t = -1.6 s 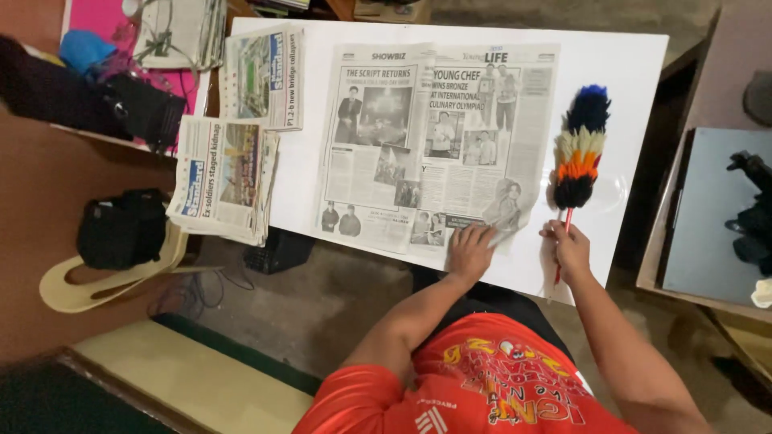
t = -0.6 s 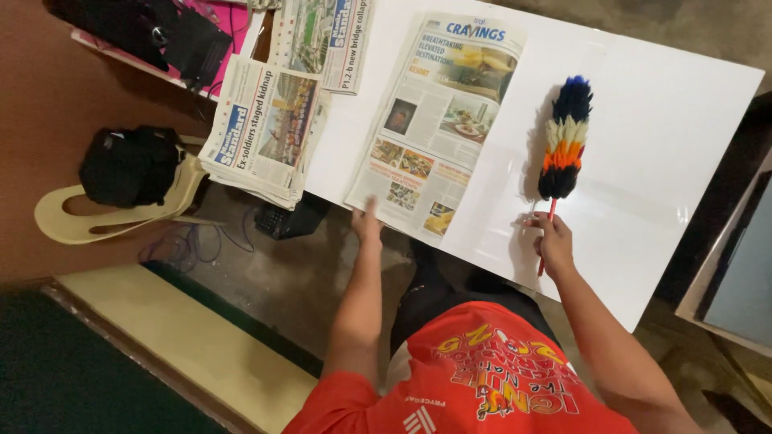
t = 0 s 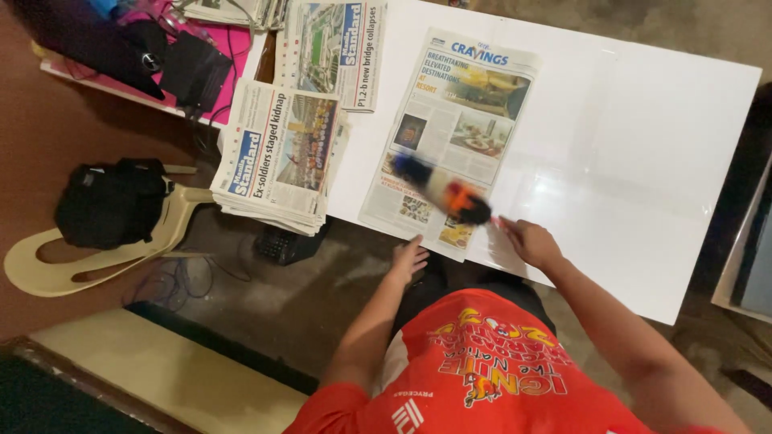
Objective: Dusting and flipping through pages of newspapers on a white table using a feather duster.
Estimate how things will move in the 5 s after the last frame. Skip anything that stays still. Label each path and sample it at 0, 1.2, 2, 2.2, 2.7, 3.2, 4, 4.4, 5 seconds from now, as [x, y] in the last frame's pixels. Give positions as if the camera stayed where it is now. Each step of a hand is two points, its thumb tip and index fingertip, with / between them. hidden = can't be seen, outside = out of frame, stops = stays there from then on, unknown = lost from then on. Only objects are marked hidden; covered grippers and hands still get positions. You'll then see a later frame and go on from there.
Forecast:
multicolored feather duster: [458, 199] [468, 149] [549, 179] [590, 170] [436, 205] [491, 166] [601, 93] [444, 162] [491, 91]
newspaper with PNP chief headline and Cravings page: [449, 139] [463, 130] [482, 134] [474, 138] [496, 121] [489, 117] [495, 115] [484, 105] [474, 120]
left hand: [421, 237]/[419, 240] [434, 235]/[432, 235] [413, 223]/[416, 215] [399, 219]/[408, 210] [423, 202]/[426, 192] [433, 214]/[411, 197] [461, 215]/[433, 191] [457, 222]/[448, 202] [451, 233]/[450, 211]
right hand: [509, 225]/[505, 211] [523, 172]/[528, 169] [557, 235]/[564, 227] [578, 235]/[583, 228] [469, 250]/[461, 230] [539, 215]/[524, 191] [603, 165]/[600, 164] [505, 173]/[498, 166] [511, 149]/[506, 132]

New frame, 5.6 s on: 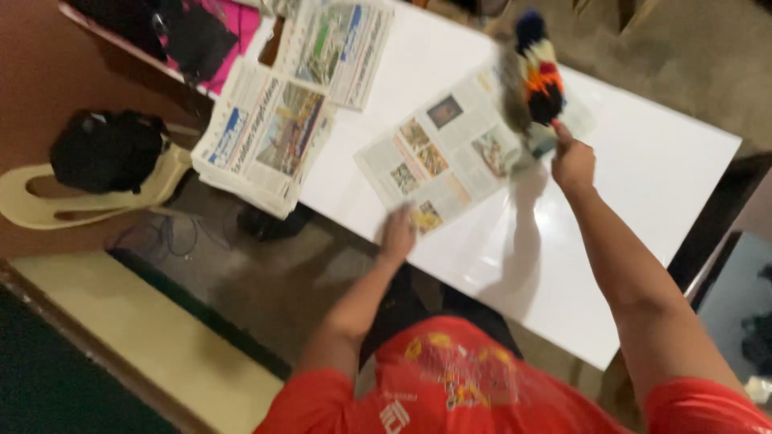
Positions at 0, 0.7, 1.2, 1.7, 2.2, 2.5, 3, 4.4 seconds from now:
multicolored feather duster: [544, 82] [438, 244] [484, 203] [572, 151] [523, 102] [594, 73] [550, 192] [598, 234]
newspaper with PNP chief headline and Cravings page: [470, 139] [492, 138] [495, 141] [490, 134] [491, 135] [484, 135] [488, 138] [501, 216]
left hand: [414, 226]/[409, 203] [387, 171]/[403, 164] [405, 187]/[410, 168] [440, 247]/[446, 223] [448, 235]/[438, 221] [445, 235]/[437, 224] [399, 172]/[366, 146] [451, 182]/[443, 175]
right hand: [564, 148]/[554, 123] [484, 291]/[470, 266] [507, 259]/[503, 237] [577, 219]/[573, 209] [572, 158]/[564, 150] [588, 128]/[590, 121] [529, 248]/[522, 252] [528, 228]/[542, 211]

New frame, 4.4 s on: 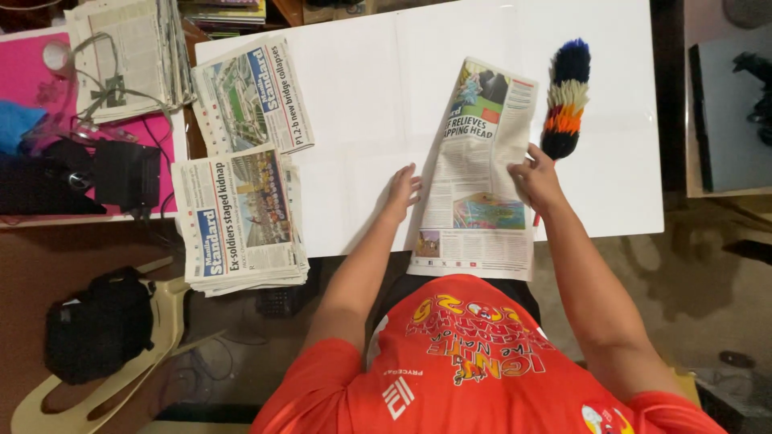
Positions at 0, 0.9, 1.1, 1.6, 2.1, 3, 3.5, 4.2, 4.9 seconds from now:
newspaper with PNP chief headline and Cravings page: [479, 169] [502, 138] [501, 130] [436, 168] [441, 148] [500, 90] [504, 87] [485, 98] [366, 86]
left hand: [417, 165]/[406, 162] [421, 158]/[421, 143] [418, 172]/[418, 158] [460, 218]/[471, 208] [444, 215]/[443, 204] [443, 191]/[452, 184] [444, 197]/[447, 191] [420, 178]/[431, 174] [348, 124]/[343, 112]
right hand: [510, 167]/[512, 144] [584, 108]/[583, 99] [583, 82]/[589, 78] [475, 154]/[474, 147] [487, 150]/[491, 133] [506, 120]/[519, 92] [513, 128]/[525, 106] [494, 131]/[502, 104] [466, 144]/[469, 132]

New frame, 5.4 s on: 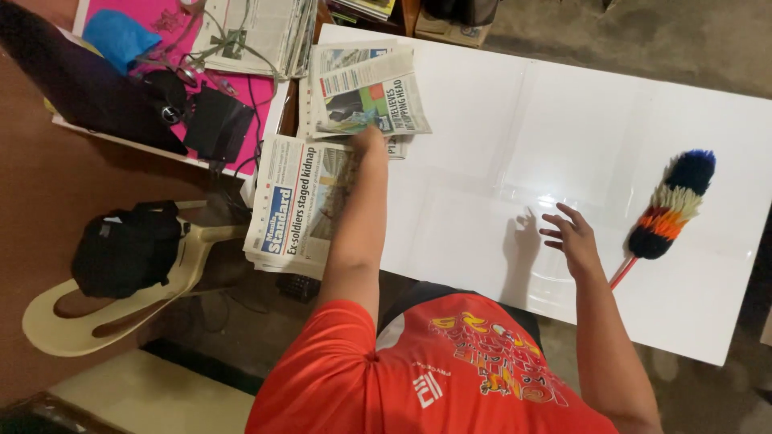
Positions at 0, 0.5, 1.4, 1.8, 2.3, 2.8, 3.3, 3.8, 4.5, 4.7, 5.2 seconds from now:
multicolored feather duster: [660, 224] [660, 224] [660, 224] [660, 224] [660, 224] [671, 224] [656, 212] [655, 201] [684, 194] [668, 202] [664, 208]
newspaper with PNP chief headline and Cravings page: [365, 94] [363, 81] [360, 75] [352, 81] stops
newspaper with Ex-soldiers staged kidnap headline: [299, 199] [299, 199] [299, 199] [299, 199] [299, 199] [314, 192] [308, 182] [298, 192] [318, 197] [316, 211] [316, 214]
left hand: [370, 123]/[356, 124] [376, 108]/[373, 121] [401, 124]/[389, 131] [394, 164]/[368, 132] [368, 174]/[343, 159] [330, 172]/[324, 176] [348, 181]/[334, 170] [355, 187]/[339, 180] [353, 173]/[333, 181] [349, 182]/[331, 190] [335, 180]/[328, 184]
right hand: [558, 217]/[559, 205] [556, 223]/[557, 212] [546, 211]/[547, 203] [539, 224]/[550, 200] [558, 211]/[565, 201] [586, 256]/[626, 228] [583, 248]/[599, 248] [610, 253]/[616, 257] [655, 259]/[657, 259] [648, 262]/[651, 261] [658, 269]/[671, 267]

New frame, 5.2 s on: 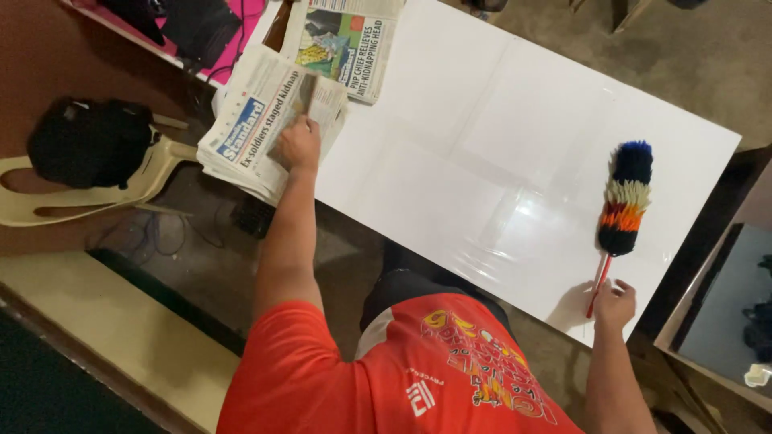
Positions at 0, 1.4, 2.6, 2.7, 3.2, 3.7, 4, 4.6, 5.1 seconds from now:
newspaper with Ex-soldiers staged kidnap headline: [273, 121] [517, 195] [493, 181] [493, 180] [495, 179] [496, 187] [543, 169] [519, 158] [501, 172]
left hand: [315, 124]/[308, 128] [472, 170]/[467, 159] [461, 146]/[456, 123] [463, 145]/[460, 137] [462, 161]/[458, 151] [436, 216]/[435, 213] [470, 176]/[469, 176] [472, 138]/[454, 88] [459, 191]/[469, 159]
right hand: [606, 282]/[619, 282] [546, 244]/[569, 227] [492, 254]/[518, 228] [494, 257]/[519, 230] [498, 256]/[519, 233] [510, 253]/[524, 234] [562, 225]/[563, 219] [552, 189]/[585, 171] [506, 234]/[529, 200]

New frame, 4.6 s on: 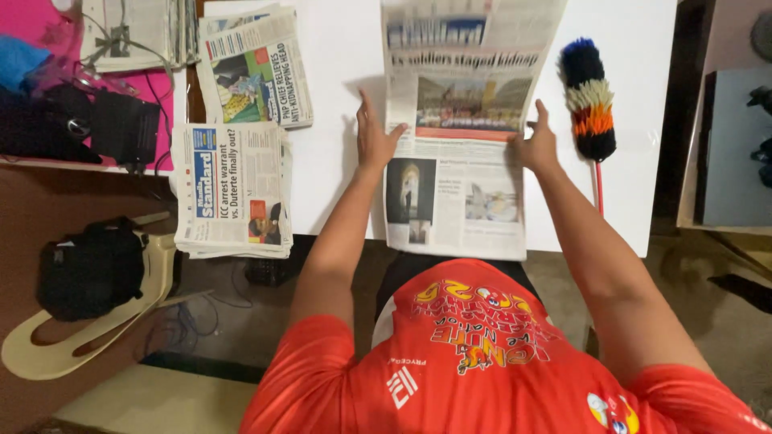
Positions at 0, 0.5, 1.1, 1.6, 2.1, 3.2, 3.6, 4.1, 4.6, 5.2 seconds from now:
multicolored feather duster: [592, 122] [592, 122] [580, 131] [479, 180] [535, 78] [469, 214] [482, 194] [494, 185] [536, 137] [527, 150]
newspaper with Ex-soldiers staged kidnap headline: [461, 127] [454, 143] [471, 95] [480, 99] [485, 121] [493, 114] [488, 113] [470, 123] [464, 127] [452, 142]
left hand: [408, 127]/[368, 87] [424, 175]/[419, 141] [439, 129]/[430, 97] [466, 226]/[479, 197] [451, 252]/[465, 218] [422, 162]/[419, 139] [413, 186]/[412, 160] [412, 198]/[384, 171] [427, 225]/[383, 190] [402, 238]/[365, 199]
right hand: [508, 139]/[532, 106] [486, 196]/[494, 154] [569, 199]/[575, 192] [527, 209]/[523, 195] [551, 127]/[548, 123] [524, 230]/[506, 219] [527, 223]/[522, 213] [524, 224]/[522, 217] [549, 181]/[550, 180] [539, 195]/[538, 196]

